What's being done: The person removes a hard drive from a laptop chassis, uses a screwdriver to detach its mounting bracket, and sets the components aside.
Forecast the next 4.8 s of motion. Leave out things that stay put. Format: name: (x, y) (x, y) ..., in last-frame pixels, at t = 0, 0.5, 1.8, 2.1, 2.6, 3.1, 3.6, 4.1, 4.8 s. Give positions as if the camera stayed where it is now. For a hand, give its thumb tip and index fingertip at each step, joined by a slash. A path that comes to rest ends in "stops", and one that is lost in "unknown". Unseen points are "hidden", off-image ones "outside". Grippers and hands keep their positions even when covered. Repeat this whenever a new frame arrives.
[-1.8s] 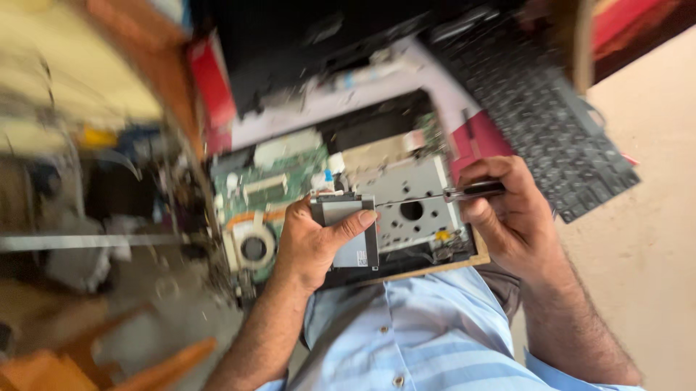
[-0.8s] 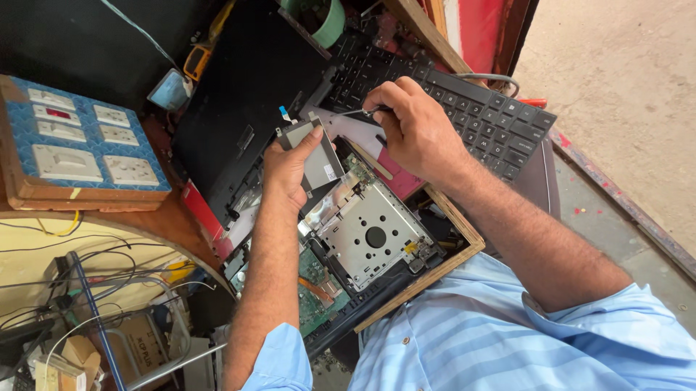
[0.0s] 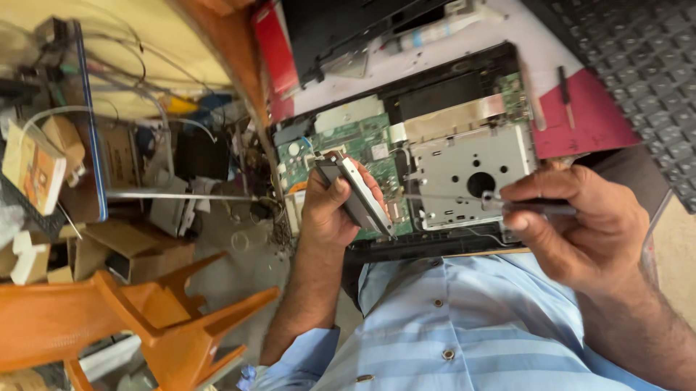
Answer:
2.5-inch hard drive: (355, 195) (343, 192) (358, 199) (355, 199) (352, 207) (337, 208) (333, 202) (329, 191) (372, 88)
black and metal drive mounting bracket: (352, 198) (342, 194) (359, 200) (356, 200) (353, 209) (338, 209) (335, 203) (331, 192) (374, 89)
long screwdriver with dark handle: (495, 202) (451, 221) (462, 225) (458, 226) (446, 235) (439, 224) (439, 211) (439, 207) (540, 69)
drive connector ribbon cable with blue tab: (313, 154) (302, 153) (327, 153) (323, 155) (324, 164) (306, 171) (297, 164) (290, 156) (330, 29)
left hand: (343, 185)/(357, 170) (335, 186)/(339, 166) (363, 180)/(364, 169) (359, 181)/(361, 170) (359, 193)/(361, 182) (345, 193)/(346, 179) (336, 186)/(342, 177) (331, 175)/(335, 164) (385, 62)/(381, 48)
right hand: (508, 212)/(516, 195) (461, 232)/(468, 213) (474, 228)/(465, 214) (476, 229)/(469, 223) (466, 236)/(448, 221) (458, 222)/(443, 212) (461, 217)/(452, 196) (456, 223)/(462, 193) (535, 83)/(543, 63)

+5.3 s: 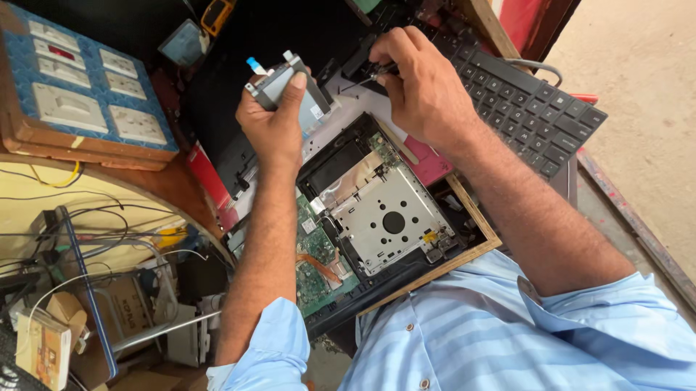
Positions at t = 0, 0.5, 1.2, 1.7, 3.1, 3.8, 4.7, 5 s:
2.5-inch hard drive: (294, 100) (267, 201) (281, 246) (284, 251) (303, 246) (288, 257) (296, 274) (291, 275)
black and metal drive mounting bracket: (296, 102) (267, 204) (281, 246) (295, 240) (311, 233) (298, 240) (310, 261) (305, 262)
long screwdriver with dark handle: (378, 74) (412, 135) (347, 264) (367, 232) (369, 200) (372, 204) (372, 237) (365, 244)
drive connector ribbon cable with blue tab: (261, 71) (203, 192) (240, 231) (248, 241) (258, 229) (248, 238) (261, 247) (256, 248)
left hand: (299, 77)/(287, 71) (237, 195)/(236, 173) (287, 255)/(256, 217) (297, 259)/(292, 236) (322, 256)/(301, 218) (304, 261)/(294, 235) (310, 280)/(308, 256) (307, 281)/(302, 256)
right hand: (385, 76)/(379, 54) (422, 136)/(432, 100) (322, 270)/(316, 250) (341, 252)/(337, 233) (371, 201)/(388, 161) (375, 174)/(379, 181) (385, 222)/(379, 210) (377, 233)/(373, 227)

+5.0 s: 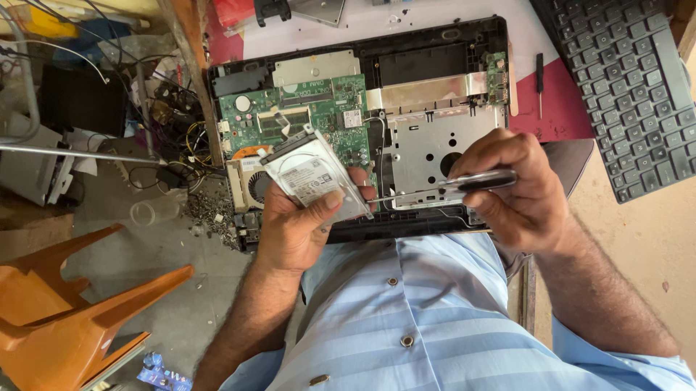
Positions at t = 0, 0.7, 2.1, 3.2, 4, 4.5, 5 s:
2.5-inch hard drive: (315, 180) (304, 175) (322, 183) (352, 193) (362, 219) (368, 225) (367, 214)
black and metal drive mounting bracket: (341, 173) (329, 166) (342, 169) (383, 190) (368, 218) (373, 227) (372, 219)
long screwdriver with dark handle: (446, 187) (432, 178) (414, 182) (437, 144) (452, 161) (432, 167) (438, 164)
drive connector ribbon cable with blue tab: (284, 125) (269, 123) (281, 143) (346, 161) (392, 160) (408, 178) (417, 166)
left hand: (337, 197)/(337, 163) (325, 190)/(326, 155) (351, 195)/(343, 163) (384, 210)/(371, 180) (347, 216)/(395, 192) (352, 216)/(401, 207) (322, 230)/(384, 176)
right hand: (467, 181)/(473, 173) (451, 186)/(458, 158) (378, 195)/(378, 191) (396, 153)/(398, 137) (406, 203)/(394, 153) (395, 208)/(393, 185) (396, 197)/(399, 183)

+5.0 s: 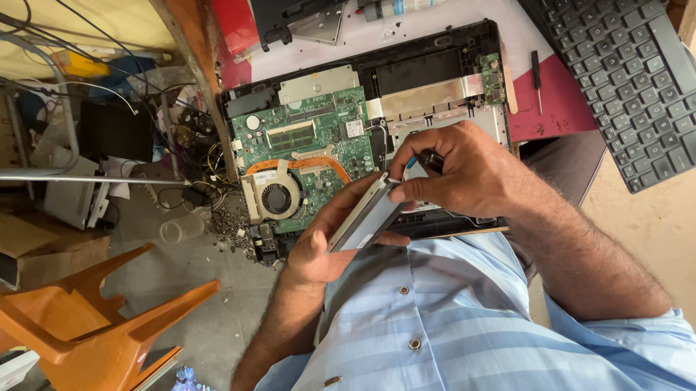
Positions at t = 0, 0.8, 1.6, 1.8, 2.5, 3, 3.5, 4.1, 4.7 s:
2.5-inch hard drive: (364, 215) (378, 219) (373, 263) (370, 270) (361, 219) (365, 213) (363, 216) (337, 218) (256, 222)
black and metal drive mounting bracket: (370, 219) (380, 225) (376, 273) (377, 275) (383, 203) (383, 199) (374, 203) (375, 201) (432, 154)
long screwdriver with dark handle: (432, 162) (441, 183) (413, 263) (423, 248) (452, 204) (440, 208) (431, 210) (439, 205) (532, 163)
drive connector ribbon cable with blue tab: (410, 165) (419, 188) hidden hidden (400, 200) (401, 191) (396, 198) (344, 191) (206, 188)
left hand: (319, 233)/(380, 176) (357, 222)/(383, 193) (401, 342)/(397, 246) (401, 341)/(384, 234) (375, 241)/(337, 185) (390, 227)/(340, 179) (387, 236)/(339, 183) (372, 247)/(338, 177) (239, 254)/(291, 165)
right hand: (392, 197)/(395, 183) (404, 210)/(412, 192) (407, 263)/(384, 257) (402, 278)/(378, 263) (421, 232)/(411, 199) (414, 223)/(403, 194) (411, 234)/(401, 199) (395, 222)/(393, 194) (481, 157)/(489, 144)

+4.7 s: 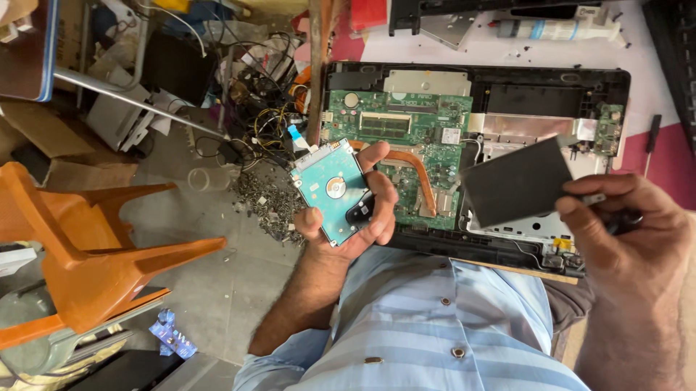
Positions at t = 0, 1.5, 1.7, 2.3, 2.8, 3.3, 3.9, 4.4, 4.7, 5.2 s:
2.5-inch hard drive: (335, 192) (412, 206) (421, 214) (426, 234) (427, 238) (421, 267) (401, 272) (414, 284) stops
black and metal drive mounting bracket: (520, 182) (541, 172) stops
long screwdriver with dark handle: (624, 222) (651, 183) (512, 206) (486, 227) (481, 230) (471, 245) (457, 264) (462, 280) (468, 280) (462, 276)
drive connector ribbon cable with blue tab: (301, 144) (456, 193) (459, 206) (455, 226) (453, 227) (450, 251) (438, 261) (441, 278) (444, 277) (439, 274)
left hand: (312, 218)/(384, 149) (426, 223)/(410, 161) (420, 234)/(420, 164) (417, 259)/(432, 188) (421, 259)/(432, 194) (407, 299)/(442, 267) (406, 289)/(406, 276) (415, 303)/(403, 288) (417, 299)/(398, 290) (410, 294)/(397, 285)
right hand: (568, 201)/(583, 190) (572, 173)/(590, 152) (468, 235)/(469, 195) (447, 240)/(470, 240) (446, 243)/(466, 241) (477, 294)/(456, 205) (432, 277)/(440, 263) (432, 294)/(462, 286) (436, 293)/(469, 286) (433, 290)/(459, 283)

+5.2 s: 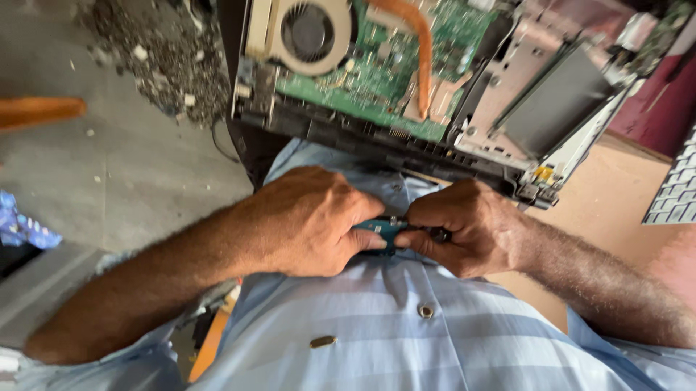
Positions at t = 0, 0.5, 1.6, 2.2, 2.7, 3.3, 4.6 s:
2.5-inch hard drive: (378, 232) (377, 238) (443, 172) (525, 159) (525, 186) outside outside
long screwdriver with dark handle: (439, 235) (435, 240) (614, 205) (614, 203) (600, 204) (695, 220) (620, 269)
drive connector ribbon cable with blue tab: (411, 227) (409, 234) (453, 38) stops
left hand: (375, 250)/(357, 234) (374, 255)/(357, 239) (452, 171)/(443, 157) (540, 210)/(549, 120) (530, 210)/(520, 186) outside outside
right hand: (402, 247)/(433, 241) (404, 255)/(423, 243) (540, 186)/(557, 144) (569, 180)/(562, 154) (551, 197)/(575, 171) (655, 176)/(663, 181) (585, 251)/(591, 243)

